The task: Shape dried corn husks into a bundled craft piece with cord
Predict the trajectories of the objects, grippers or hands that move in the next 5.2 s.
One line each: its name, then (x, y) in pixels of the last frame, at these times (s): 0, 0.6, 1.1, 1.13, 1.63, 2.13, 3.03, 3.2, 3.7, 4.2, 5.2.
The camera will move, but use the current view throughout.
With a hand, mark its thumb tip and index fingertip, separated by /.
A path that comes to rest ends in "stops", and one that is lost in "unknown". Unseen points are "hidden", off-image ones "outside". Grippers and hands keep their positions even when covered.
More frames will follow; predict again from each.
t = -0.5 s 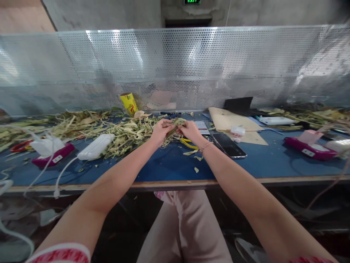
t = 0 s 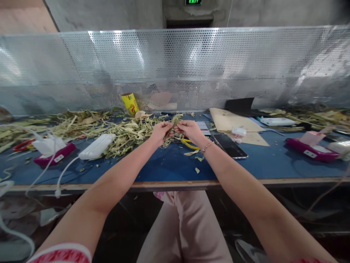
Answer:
green dried corn husk bundle: (176, 122) (176, 122) (179, 120) (179, 120) (181, 122) (176, 131) (174, 125) (173, 123) (169, 119) (170, 118) (147, 118)
left hand: (175, 123)/(171, 126) (178, 124)/(173, 128) (177, 124)/(174, 127) (177, 125)/(174, 127) (179, 127)/(175, 129) (161, 120)/(160, 122) (173, 126)/(169, 128) (173, 124)/(169, 126) (169, 121)/(167, 123) (169, 120)/(167, 122) (150, 117)/(148, 118)
right hand: (174, 125)/(176, 127) (174, 125)/(178, 126) (175, 123)/(180, 125) (175, 123)/(180, 124) (175, 124)/(179, 122) (174, 141)/(171, 136) (181, 128)/(176, 120) (182, 126)/(178, 117) (176, 132)/(174, 120) unknown

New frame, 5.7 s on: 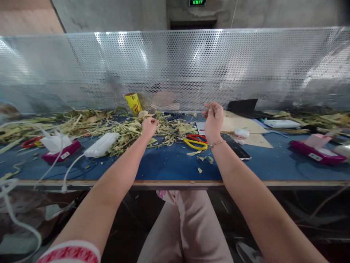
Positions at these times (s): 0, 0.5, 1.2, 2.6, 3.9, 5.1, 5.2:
green dried corn husk bundle: (153, 119) (165, 117) (179, 128) (184, 133) (179, 122) stops
left hand: (159, 122)/(157, 123) (165, 122)/(164, 123) (180, 132)/(180, 134) (177, 135)/(176, 134) (178, 122)/(175, 126) stops
right hand: (211, 107)/(207, 102) (182, 127)/(179, 128) (181, 127)/(179, 128) (183, 133)/(181, 131) (175, 134)/(175, 138) (178, 129)/(177, 130) (178, 129)/(178, 130)

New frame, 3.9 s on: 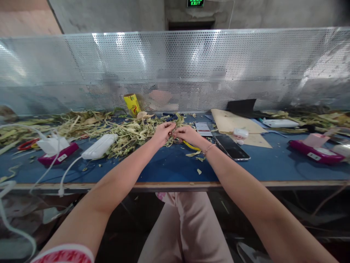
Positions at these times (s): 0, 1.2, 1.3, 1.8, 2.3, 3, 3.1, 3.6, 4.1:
right hand: (174, 135)/(174, 139) (177, 129)/(176, 130) (177, 130)/(177, 130) (177, 129)/(178, 130) (180, 128)/(181, 126) (179, 128)/(180, 128) (179, 128)/(180, 128) (176, 125)/(181, 125) (182, 122)/(184, 124)

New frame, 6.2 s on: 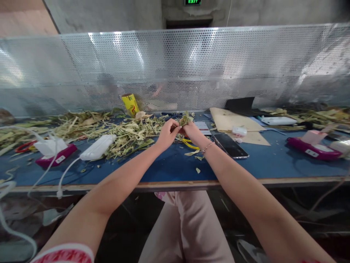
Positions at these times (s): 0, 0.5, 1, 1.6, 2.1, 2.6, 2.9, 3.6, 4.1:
green dried corn husk bundle: (185, 121) (185, 121) (182, 119) (182, 119) (184, 120) (179, 119) stops
right hand: (179, 126)/(179, 124) (179, 124)/(180, 122) (179, 124)/(180, 122) (180, 119)/(181, 120) (180, 119)/(182, 122) (180, 116)/(181, 124) (178, 118)/(181, 123) stops

